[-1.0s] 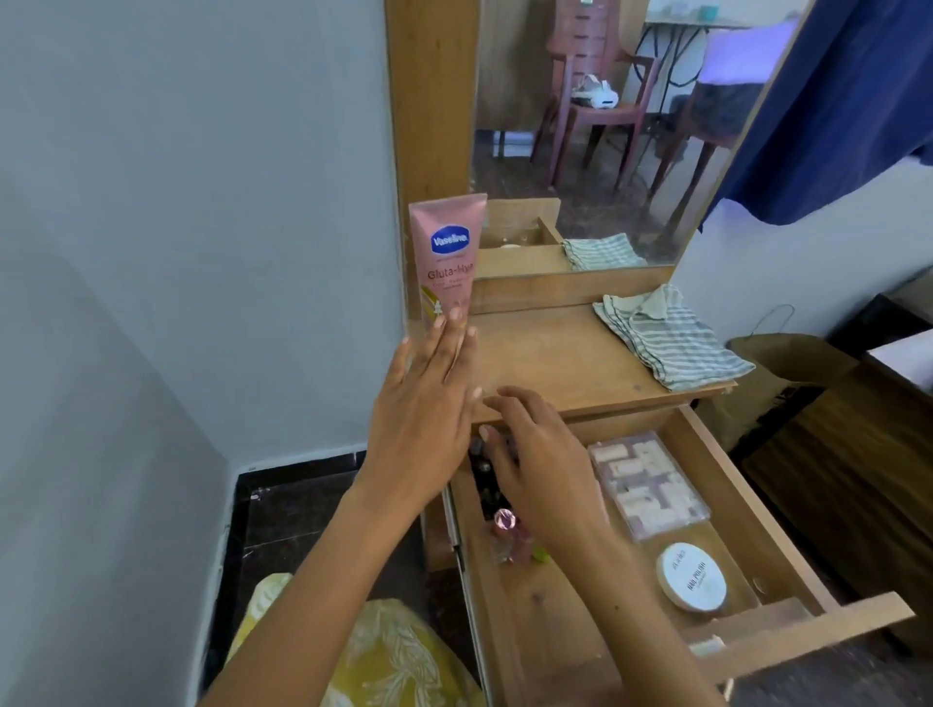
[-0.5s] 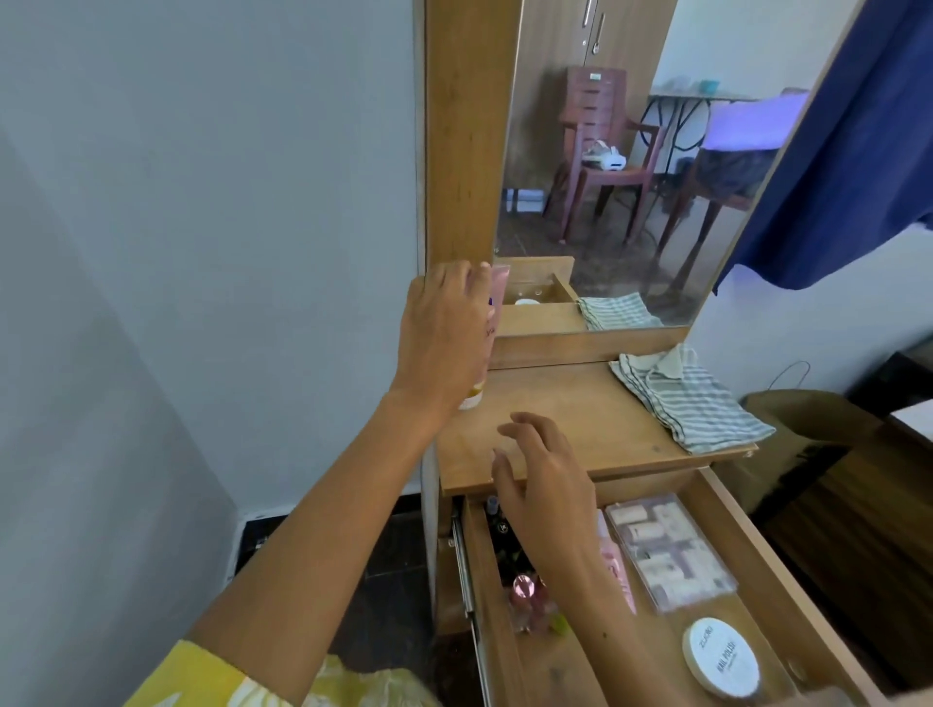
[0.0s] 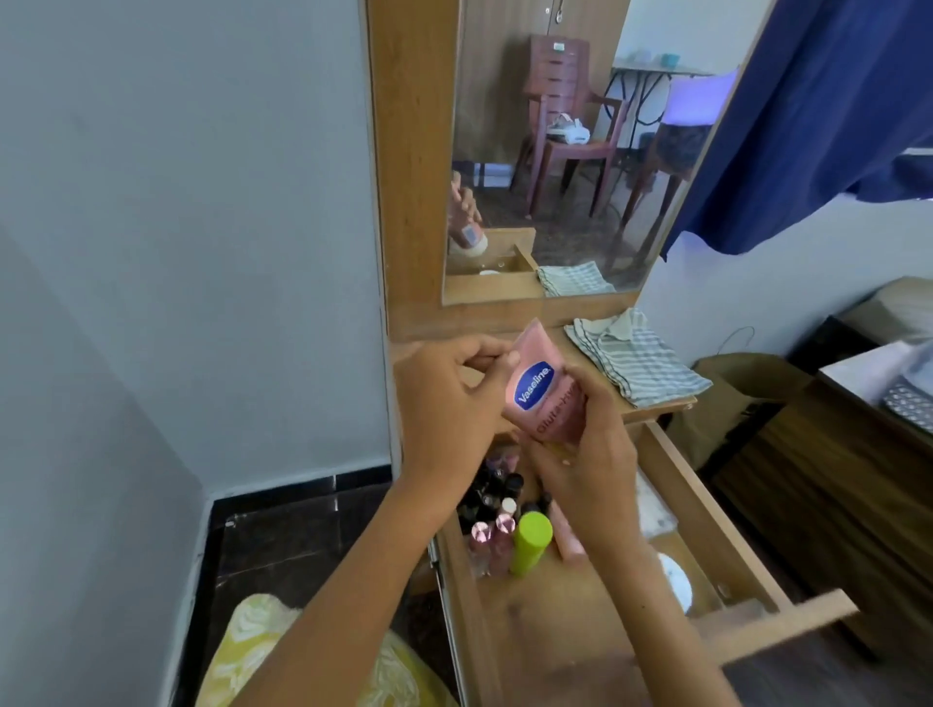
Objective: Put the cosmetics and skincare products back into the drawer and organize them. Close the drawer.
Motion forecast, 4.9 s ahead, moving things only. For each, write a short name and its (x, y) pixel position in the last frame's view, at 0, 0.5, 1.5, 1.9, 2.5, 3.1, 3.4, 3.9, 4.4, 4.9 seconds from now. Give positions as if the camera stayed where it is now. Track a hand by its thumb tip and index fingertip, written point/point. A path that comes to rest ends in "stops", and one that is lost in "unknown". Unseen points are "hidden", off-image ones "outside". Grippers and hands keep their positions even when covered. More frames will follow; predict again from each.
pink Vaseline lotion tube: (545, 394) (593, 606) (566, 627) (566, 627) (565, 627) (560, 608) (559, 615) outside stops
round white jar: (674, 585) (664, 580) (649, 573) (660, 579) (684, 576) stops
wooden drawer with metal handle: (605, 568) (605, 568) (605, 568) (605, 568) (605, 568) (605, 568) (605, 568) (605, 568) (591, 569) (564, 506)
left hand: (522, 346)/(519, 339) (494, 465)/(478, 420) (498, 475)/(475, 418) (500, 474)/(476, 417) (498, 474)/(475, 417) (498, 476)/(475, 420) (503, 474)/(479, 422) outside outside/(579, 689) (547, 605)/(528, 542)
right hand: (514, 434)/(565, 367) (625, 651)/(573, 590) (629, 571)/(611, 561) (647, 572)/(635, 550) (580, 649)/(555, 588) (572, 621)/(544, 571) (578, 582)/(563, 551) outside outside/(630, 659) (553, 586)/(572, 530)

